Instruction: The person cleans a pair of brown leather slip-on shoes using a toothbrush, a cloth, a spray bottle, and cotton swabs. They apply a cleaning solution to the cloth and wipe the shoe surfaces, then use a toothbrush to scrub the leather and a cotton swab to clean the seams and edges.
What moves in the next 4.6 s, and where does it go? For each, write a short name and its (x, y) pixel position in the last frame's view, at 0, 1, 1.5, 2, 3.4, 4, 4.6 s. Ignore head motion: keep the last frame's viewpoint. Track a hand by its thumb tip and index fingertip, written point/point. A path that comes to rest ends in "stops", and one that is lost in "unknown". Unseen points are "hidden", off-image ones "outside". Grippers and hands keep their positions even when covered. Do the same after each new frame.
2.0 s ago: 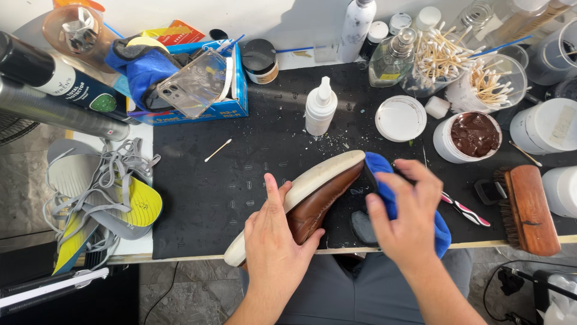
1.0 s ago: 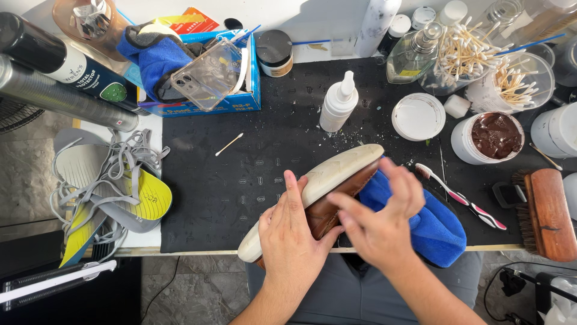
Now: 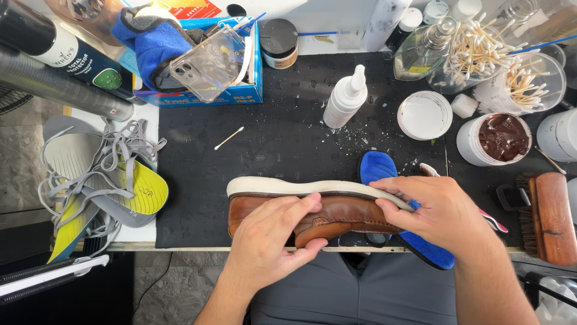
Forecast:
brown leather slip-on shoe: (320, 209) (320, 209) (319, 208) (320, 208) (330, 205) (307, 194) (302, 194)
left hand: (323, 243)/(315, 195) (326, 240)/(311, 211) (324, 243)/(308, 216) (324, 244)/(310, 218) (339, 249)/(325, 174) (274, 180)/(262, 183) (302, 201)/(285, 207)
right hand: (382, 206)/(375, 186) (356, 199)/(334, 173) (346, 203)/(323, 180) (322, 198)/(331, 173) (360, 204)/(418, 139) (362, 189)/(372, 154) (379, 198)/(392, 168)

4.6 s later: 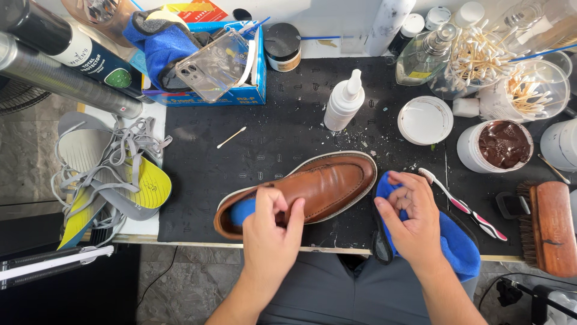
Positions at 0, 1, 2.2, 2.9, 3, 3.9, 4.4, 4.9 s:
wooden cotton swab: hidden hidden (553, 104) (368, 182) (348, 197) (330, 196) (331, 197) (336, 198)
left hand: (300, 201)/(282, 206) (311, 193)/(297, 179) (313, 186)/(294, 165) (309, 206)/(287, 192) (309, 206)/(289, 191) (310, 203)/(287, 183) stops
right hand: (376, 201)/(390, 171) (517, 101)/(524, 92) (544, 116)/(553, 102) (371, 187)/(374, 178) (347, 201)/(349, 191) (332, 202)/(331, 191) stops

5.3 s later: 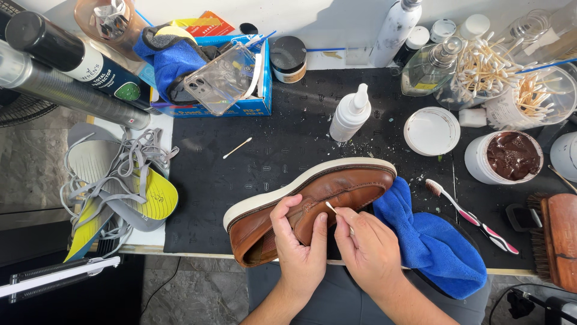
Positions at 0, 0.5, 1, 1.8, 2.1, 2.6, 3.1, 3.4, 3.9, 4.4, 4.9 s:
brown leather slip-on shoe: (307, 206) (308, 205) (307, 206) (308, 208) (308, 208) (310, 209) (310, 207) (310, 215) (324, 226) (331, 219) (331, 216)
wooden cotton swab: (340, 217) (353, 204) (344, 204) (348, 203) (348, 205) (351, 208) (370, 212) (400, 203) (384, 201) (390, 219) (384, 213)
left hand: (322, 218)/(298, 196) (322, 220)/(294, 198) (322, 220)/(296, 197) (322, 221)/(298, 198) (323, 222)/(299, 198) (323, 223)/(300, 200) (322, 221)/(297, 196) (327, 234)/(300, 205) (330, 269)/(311, 250) (326, 233)/(325, 200) (328, 229)/(325, 192)
right hand: (340, 218)/(341, 207) (355, 208)/(356, 200) (345, 207)/(347, 197) (348, 206)/(348, 197) (347, 207)/(348, 198) (346, 211)/(348, 202) (366, 214)/(366, 209) (408, 210)/(397, 203) (392, 206)/(382, 201) (388, 223)/(390, 214) (380, 214)/(384, 204)

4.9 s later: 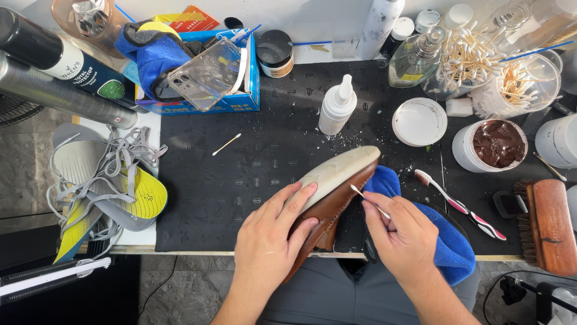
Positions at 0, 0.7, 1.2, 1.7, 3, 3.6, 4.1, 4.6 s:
wooden cotton swab: (371, 202) (344, 199) (351, 202) (352, 204) (349, 206) (334, 225) (357, 211) (370, 225)
left hand: (316, 221)/(310, 184) (321, 220)/(316, 182) (315, 221)/(318, 180) (310, 224)/(318, 180) (310, 223)/(288, 170) (311, 225)/(285, 170) (312, 226)/(286, 171) (293, 209)/(272, 163)
right hand: (367, 204)/(370, 193) (346, 205)/(348, 196) (348, 205)/(349, 194) (345, 207)/(350, 201) (341, 209)/(346, 203) (329, 227)/(330, 219) (354, 212)/(354, 206) (368, 224)/(370, 222)

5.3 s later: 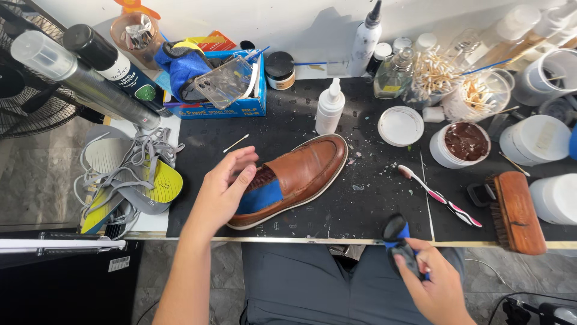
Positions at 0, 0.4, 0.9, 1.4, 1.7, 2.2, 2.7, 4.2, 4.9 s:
brown leather slip-on shoe: (287, 182) (311, 217) (390, 247) (337, 213) (344, 165) (321, 148) stops
blue microfiber cloth: (400, 244) (496, 314) outside outside outside outside stops
white foam pump bottle: (330, 108) (330, 108) (330, 108) (330, 108) (330, 108) (330, 108) (371, 112) (414, 139) (416, 137)
wooden cotton swab: (427, 275) (552, 304) outside (502, 249) (436, 214) (340, 165) (377, 133) stops
left hand: (255, 167)/(253, 148) (292, 209)/(280, 174) (296, 214)/(297, 202) (280, 197)/(281, 187) (288, 198)/(288, 192) (255, 207)/(252, 199) (267, 202)/(267, 201) (282, 196)/(281, 197) (282, 196)/(282, 196)
right hand: (400, 261)/(425, 271) (508, 301)/outside outside outside (557, 127)/(561, 142) (348, 163)/(358, 144) (365, 120)/(390, 90) (410, 159)/(411, 116) (410, 155)/(414, 113)

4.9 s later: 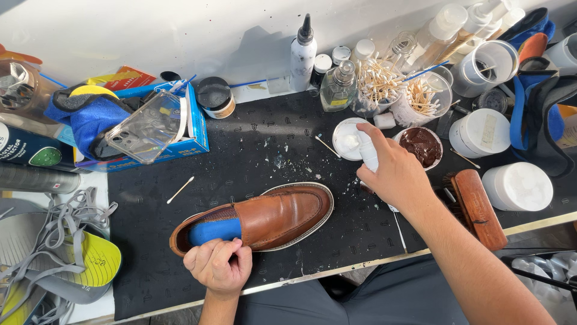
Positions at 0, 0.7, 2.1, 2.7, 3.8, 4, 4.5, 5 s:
brown leather slip-on shoe: (254, 221) (254, 221) (254, 221) (254, 221) (296, 225) (291, 220) (289, 230) (274, 241)
white foam pump bottle: (368, 150) (371, 151) (311, 126) (294, 121) stops
wooden cotton swab: hidden hidden hidden hidden (433, 97) (466, 96) (374, 149) (387, 174)
left hand: (237, 238)/(235, 241) (238, 236)/(236, 240) (238, 237)/(238, 239) (238, 236)/(238, 238) (279, 257)/(268, 201) (274, 252)/(273, 197) (286, 256)/(277, 227) (293, 259)/(280, 240)
right hand: (365, 171)/(363, 127) (368, 172)/(368, 128) (305, 146)/(327, 89) (427, 100)/(428, 90) (439, 104)/(440, 97) (468, 97)/(473, 95) (378, 153)/(378, 147) (406, 175)/(412, 167)

